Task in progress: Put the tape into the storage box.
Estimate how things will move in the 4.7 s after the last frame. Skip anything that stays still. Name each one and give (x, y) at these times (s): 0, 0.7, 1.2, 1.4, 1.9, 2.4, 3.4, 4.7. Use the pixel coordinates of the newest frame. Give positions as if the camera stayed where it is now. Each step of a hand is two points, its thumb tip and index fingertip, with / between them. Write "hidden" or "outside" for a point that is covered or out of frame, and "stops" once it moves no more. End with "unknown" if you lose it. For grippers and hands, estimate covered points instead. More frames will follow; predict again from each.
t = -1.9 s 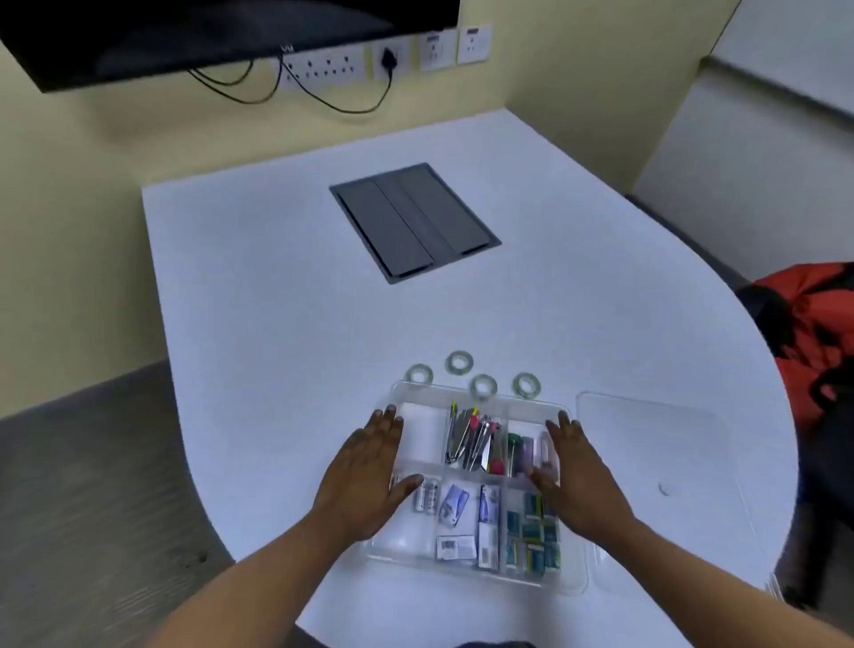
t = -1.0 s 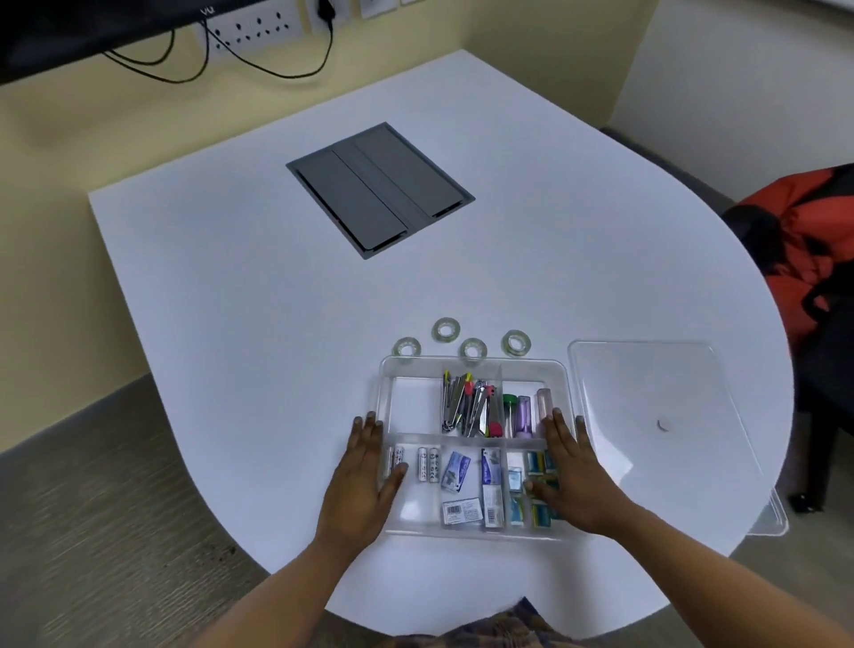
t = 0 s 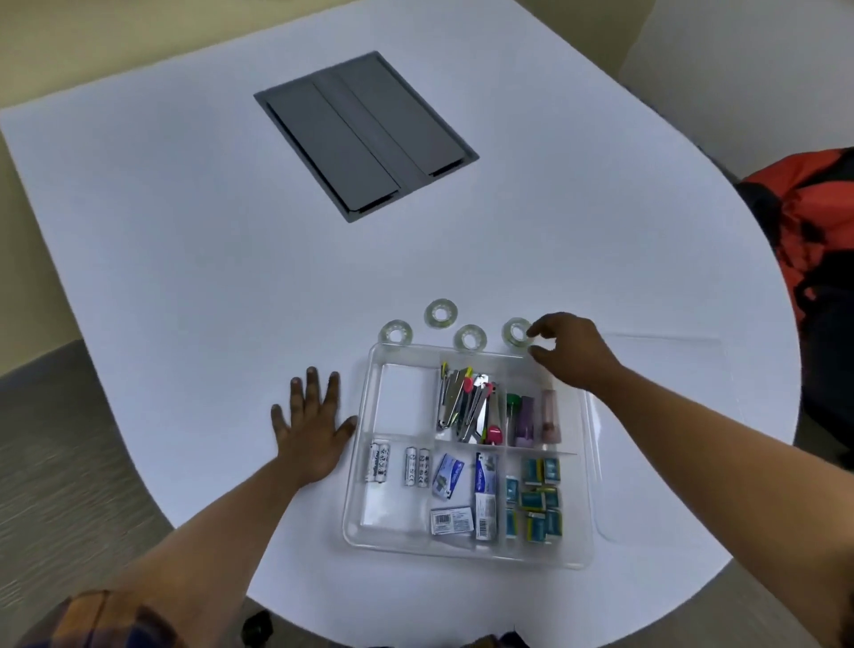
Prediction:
clear tape roll: (518, 333) (507, 308) (412, 398) (411, 408) (417, 414) stops
clear tape roll: (470, 339) (470, 339) (470, 339) (470, 339) (470, 339) (472, 337) (400, 401) (396, 412)
right hand: (530, 351)/(531, 336) (494, 320)/(509, 298) (402, 413)/(409, 376) (408, 420)/(417, 386) (412, 399)/(407, 373) (464, 329)/(482, 319) (403, 414)/(393, 374) (426, 315)/(431, 284)

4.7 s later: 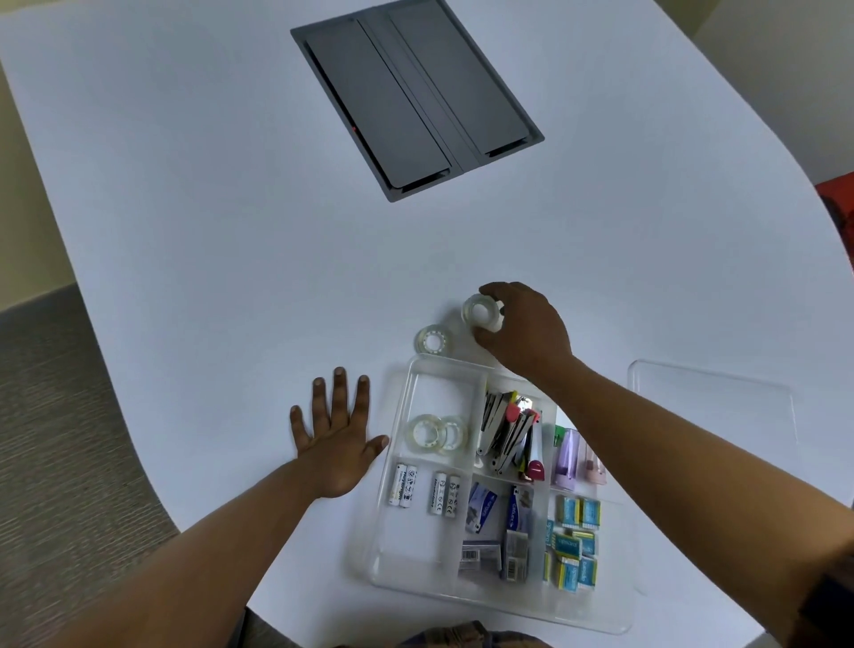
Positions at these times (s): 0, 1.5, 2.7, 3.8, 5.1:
clear tape roll: (480, 314) (458, 402) (458, 402) (446, 401) hidden
clear tape roll: (432, 342) (432, 342) (445, 380) (427, 406) hidden
left hand: (382, 436)/(362, 380) (386, 365)/(385, 335) (445, 407)/(446, 383) (376, 444)/(339, 384) (377, 444)/(343, 385)
right hand: (473, 330)/(481, 294) (497, 430)/(527, 373) (503, 428)/(525, 373) (479, 420)/(456, 380) (422, 411)/(425, 380)

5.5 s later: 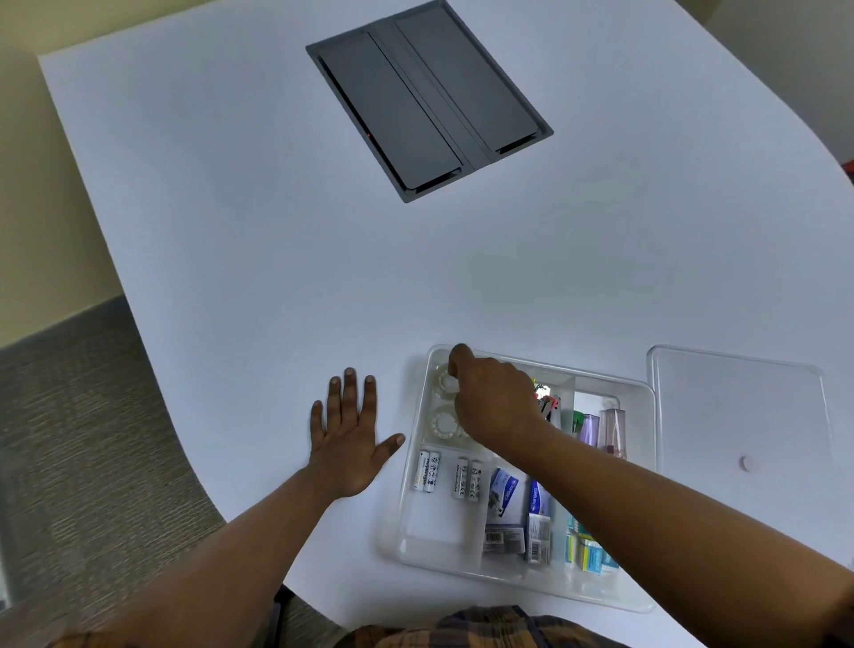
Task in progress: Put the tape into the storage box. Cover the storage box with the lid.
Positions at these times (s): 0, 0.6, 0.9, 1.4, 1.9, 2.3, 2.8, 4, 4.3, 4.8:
clear plastic lid: (747, 462) (747, 462) (747, 462) (747, 462) (747, 462) (747, 462) (747, 467) (688, 288) (591, 379) (532, 446)
left hand: (400, 432)/(367, 377) (401, 433)/(366, 377) (400, 432)/(366, 376) (399, 433)/(367, 377) (400, 432)/(365, 377) (402, 430)/(365, 373) (506, 434)/(479, 367) (539, 302)/(500, 224) (427, 328)/(449, 340) (415, 440)/(408, 437)
right hand: (475, 390)/(461, 365) (466, 407)/(464, 385) (498, 395)/(487, 378) (482, 417)/(472, 398) (480, 418)/(467, 395) (614, 422)/(612, 395) (650, 546)/(688, 545) outside outside (664, 488)/(682, 449)

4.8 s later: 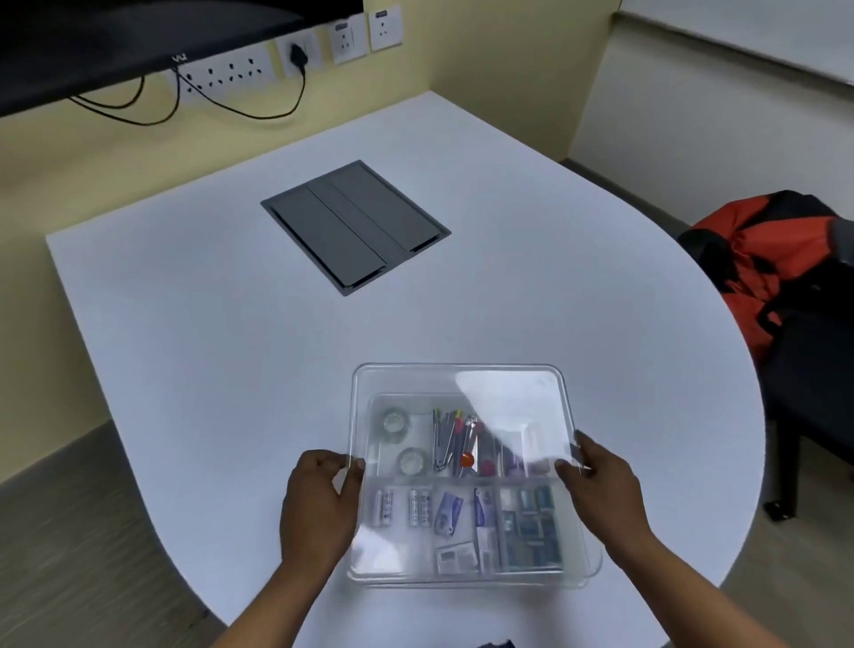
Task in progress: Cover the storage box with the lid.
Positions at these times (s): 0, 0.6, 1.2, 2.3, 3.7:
clear plastic lid: (466, 461) (470, 482) (464, 459) (462, 447) (460, 440)
clear compartment storage box: (468, 485) (468, 485) (464, 468) (462, 456) (461, 445)
left hand: (356, 459)/(353, 461) (365, 481)/(357, 476) (372, 454)/(359, 443) (387, 557)/(368, 432) (371, 453)/(379, 356)
right hand: (559, 461)/(570, 430) (565, 492)/(574, 455) (564, 459)/(562, 438) (562, 539)/(557, 415) (542, 453)/(539, 357)

